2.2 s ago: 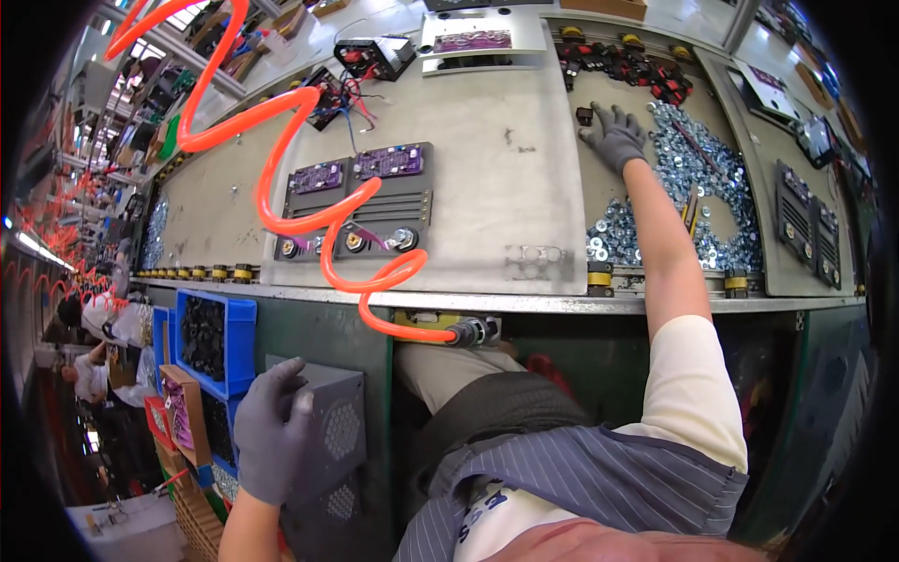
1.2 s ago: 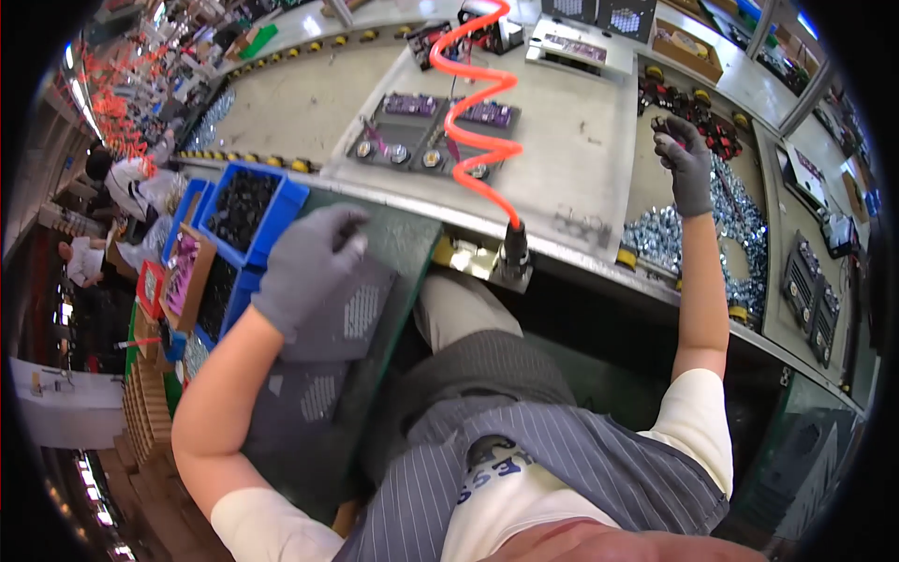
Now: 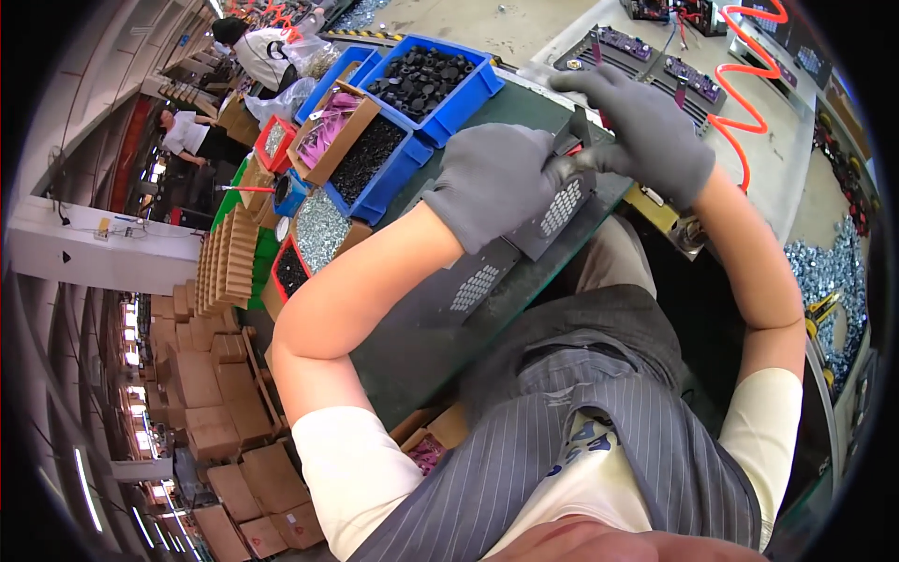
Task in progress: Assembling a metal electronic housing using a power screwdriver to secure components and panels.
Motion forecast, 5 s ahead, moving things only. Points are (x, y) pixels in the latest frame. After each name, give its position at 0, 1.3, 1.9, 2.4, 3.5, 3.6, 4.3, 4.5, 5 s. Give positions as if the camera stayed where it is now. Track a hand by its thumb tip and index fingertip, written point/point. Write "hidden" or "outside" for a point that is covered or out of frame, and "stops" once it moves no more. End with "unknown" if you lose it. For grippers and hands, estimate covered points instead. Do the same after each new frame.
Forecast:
gray vented metal housing: (553, 205) (532, 170) (532, 170) (532, 170) (532, 170) (532, 170) (520, 172) (513, 173) (523, 171)
gray vented metal housing: (461, 285) (450, 261) (405, 246) (401, 240) (426, 236) (463, 265) (449, 248) (453, 250) (459, 248)
red rocker switch: (573, 149) (596, 136) stops
red rocker switch: hidden (544, 255) (490, 259) hidden (482, 243) (477, 238) stops
left hand: (578, 169)/(533, 157) (397, 255)/(398, 242) (473, 292)/(441, 268) (482, 280)/(445, 263) (471, 268)/(443, 263) (422, 262)/(417, 248) (471, 309)/(465, 304) (471, 305)/(469, 300) (404, 313)/(388, 296)
right hand: (588, 134)/(582, 89) (548, 279)/(529, 245) (491, 263)/(505, 243) (488, 246)/(497, 233) (493, 244)/(495, 216) (515, 232)/(506, 210) (590, 161)/(586, 143) (587, 151)/(582, 136) (632, 124)/(612, 118)

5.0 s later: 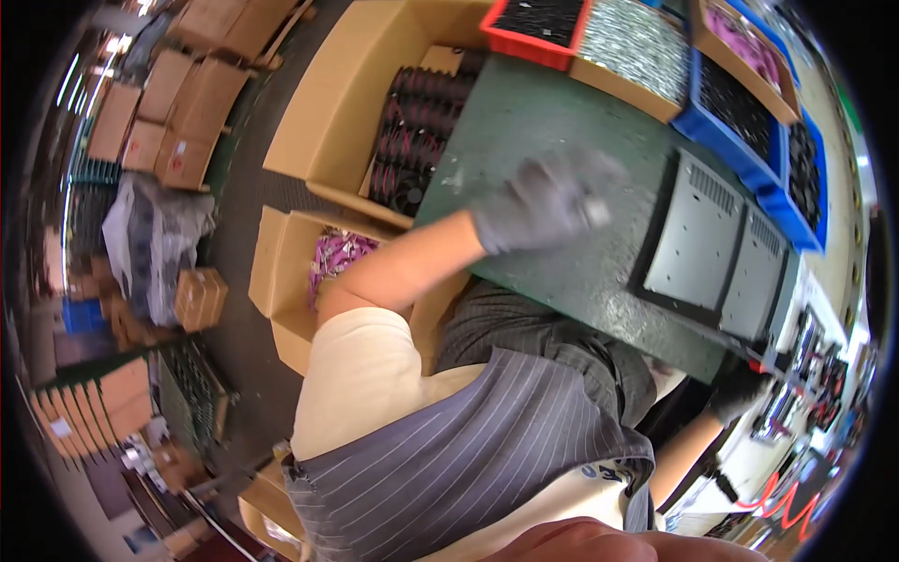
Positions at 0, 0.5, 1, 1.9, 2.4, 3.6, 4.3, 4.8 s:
black cooling fan: hidden hidden hidden (690, 116) (761, 314) stops
black cooling fan: hidden hidden hidden (673, 149) (704, 278) stops
pneumatic screwdriver with orange hose: (719, 478) (719, 478) (719, 478) (719, 478) (719, 478) (701, 466) (704, 497) (684, 431)
handful of black screws: hidden hidden hidden hidden hidden (708, 85) (712, 78) (565, 285)
left hand: (608, 209)/(617, 177) (449, 86)/(438, 74) (472, 57)/(456, 56) (672, 113)/(680, 121) (709, 216)/(705, 194) (722, 83)/(725, 88) (727, 61)/(735, 67) (581, 270)/(598, 276)
right hand: (774, 376)/(774, 348) (784, 389)/(789, 361) (798, 334)/(793, 303) (760, 379)/(768, 356) (675, 432)/(675, 414) (683, 457)/(681, 438) (672, 517)/(688, 485) (652, 446)/(643, 407)

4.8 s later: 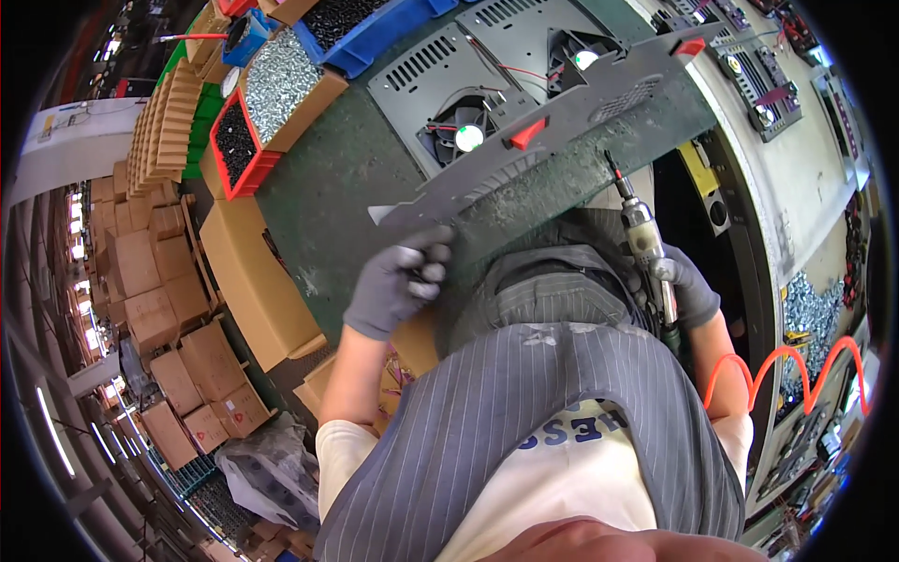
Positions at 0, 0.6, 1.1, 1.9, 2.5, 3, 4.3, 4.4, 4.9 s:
black cooling fan: (583, 59) (583, 59) (583, 59) (583, 59) (584, 63) (613, 99) (598, 77) (598, 77) hidden
pneumatic screwdriver with orange hose: (648, 250) (694, 293) (704, 289) (724, 169) (709, 162) (723, 187) (755, 181) (764, 178) (787, 192)
handful of black screws: (419, 270) (575, 203) (581, 201) hidden hidden hidden (501, 62) (507, 51) (523, 31)
left hand: (411, 251)/(441, 230) (589, 168)/(614, 175) (605, 176)/(623, 179) (462, 102)/(448, 93) (542, 73)/(538, 69) (630, 78)/(615, 101) (520, 38)/(543, 39) (523, 31)/(549, 26) outside/(575, 23)
right hand: (660, 282)/(628, 252) (671, 347)/(653, 274) (677, 346)/(654, 279) (720, 251)/(704, 195) (738, 255)/(715, 207) (750, 269)/(724, 225) (747, 289)/(715, 217) (745, 296)/(704, 210) (694, 268)/(649, 176)

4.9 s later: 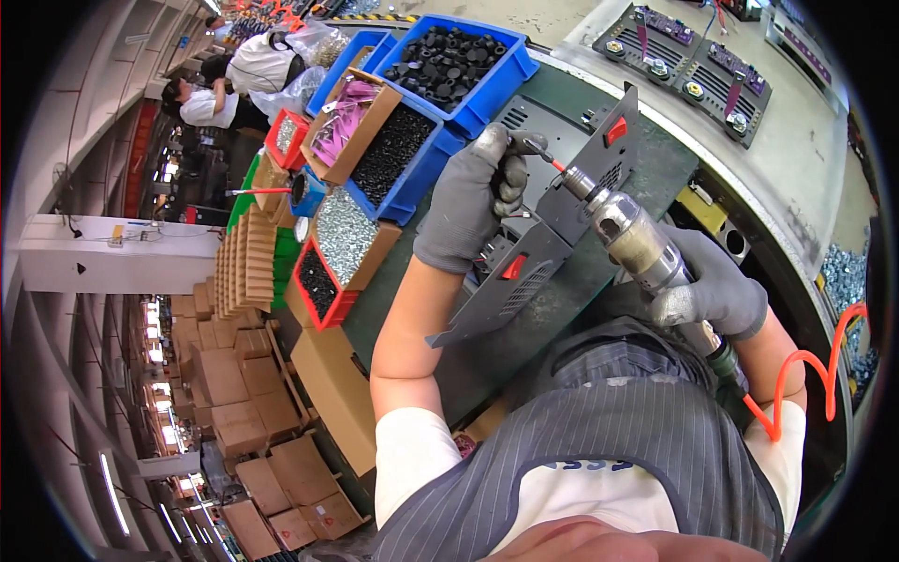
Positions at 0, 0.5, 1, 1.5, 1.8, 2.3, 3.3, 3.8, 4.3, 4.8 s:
pneumatic screwdriver with orange hose: (643, 253) (640, 259) (635, 261) (632, 256) (629, 254) (708, 274) (660, 299) (667, 311) (651, 264) (639, 262)
left hand: (495, 124)/(538, 149) (512, 132)/(546, 148) (519, 132)/(553, 144) (504, 119)/(553, 134) (506, 119)/(548, 134) (539, 194)/(539, 172) (514, 260)/(527, 236) (488, 172)/(501, 161) (502, 133)/(524, 135) (506, 124)/(531, 135)
right hand: (659, 320)/(624, 255) (668, 325)/(625, 273) (639, 332)/(623, 261) (637, 327)/(619, 249) (629, 326)/(615, 249) (719, 347)/(685, 277) (670, 345)/(647, 298) (677, 371)/(656, 309) (672, 339)/(639, 264) (654, 332)/(624, 264)

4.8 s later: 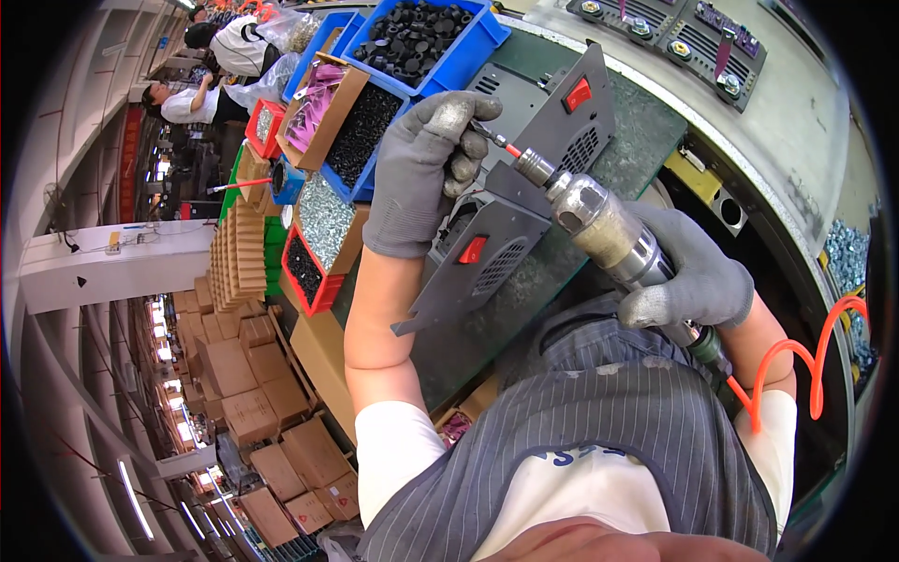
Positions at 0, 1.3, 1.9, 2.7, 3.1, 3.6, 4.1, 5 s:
gray vented metal housing: (555, 126) (532, 147) (558, 142) (558, 131) (558, 131) (558, 131) (558, 131) (541, 155)
pneumatic screwdriver with orange hose: (615, 242) (640, 281) (649, 261) (657, 230) (638, 216) (633, 224) (652, 235) (685, 224)
handful of black screws: (455, 157) hidden hidden (472, 133) (456, 126) (468, 135) hidden hidden
left hand: (459, 99)/(492, 107) (497, 183)/(504, 167) (442, 250)/(464, 229) (466, 96)/(500, 74) (449, 76)/(469, 124) (477, 73)/(492, 122) (506, 114)/(517, 117) (545, 158)/(558, 128)
right hand: (630, 322)/(601, 243) (643, 324)/(631, 276) (651, 302)/(645, 267) (677, 317)/(635, 223) (659, 293)/(624, 220) (652, 306)/(621, 228) (694, 316)/(630, 249) (689, 262)/(673, 229)

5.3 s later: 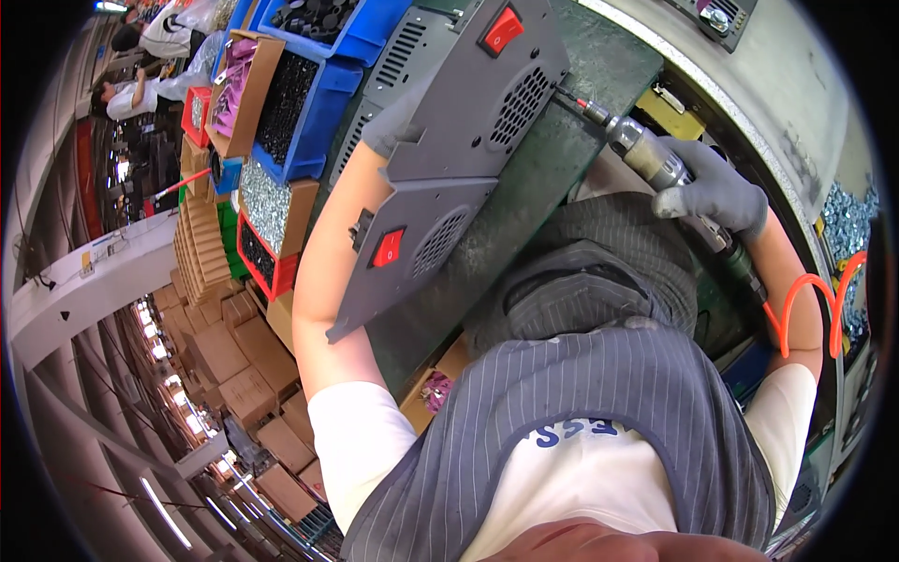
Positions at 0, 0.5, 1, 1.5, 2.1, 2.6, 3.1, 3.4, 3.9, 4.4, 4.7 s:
gray vented metal housing: (478, 96) (468, 94) (494, 71) stops
gray vented metal housing: (407, 246) (407, 246) (411, 215) (409, 217) (409, 217) (416, 213) (420, 192) (476, 174) (476, 174) (476, 174) (499, 178)
black cooling fan: (400, 192) (400, 192) (400, 192) (400, 192) (400, 192) (400, 192) (400, 192) (432, 182) (452, 206) (472, 192) (472, 199)
pneumatic screwdriver with orange hose: (657, 166) (659, 163) (640, 235) (613, 300) (611, 312) (595, 274) (617, 214) (633, 214) (657, 238) (676, 239) (651, 221)
left hand: (470, 87)/(485, 58) (443, 78)/(465, 70) (385, 298)/(404, 281) (474, 224)/(511, 215) (488, 233)/(524, 226) (442, 271)/(432, 259) (414, 227)/(403, 200) (406, 167)/(419, 147) (443, 187)/(458, 189) (449, 163)/(476, 158) (454, 166)/(480, 159)
right hand: (661, 215)/(641, 164) (659, 209)/(642, 150) (632, 279)/(626, 220) (624, 366)/(607, 291) (632, 381)/(605, 303) (606, 345)/(585, 265) (640, 287)/(616, 207) (652, 287)/(635, 206) (666, 313)/(649, 229) (679, 308)/(666, 224) (647, 299)/(650, 206)

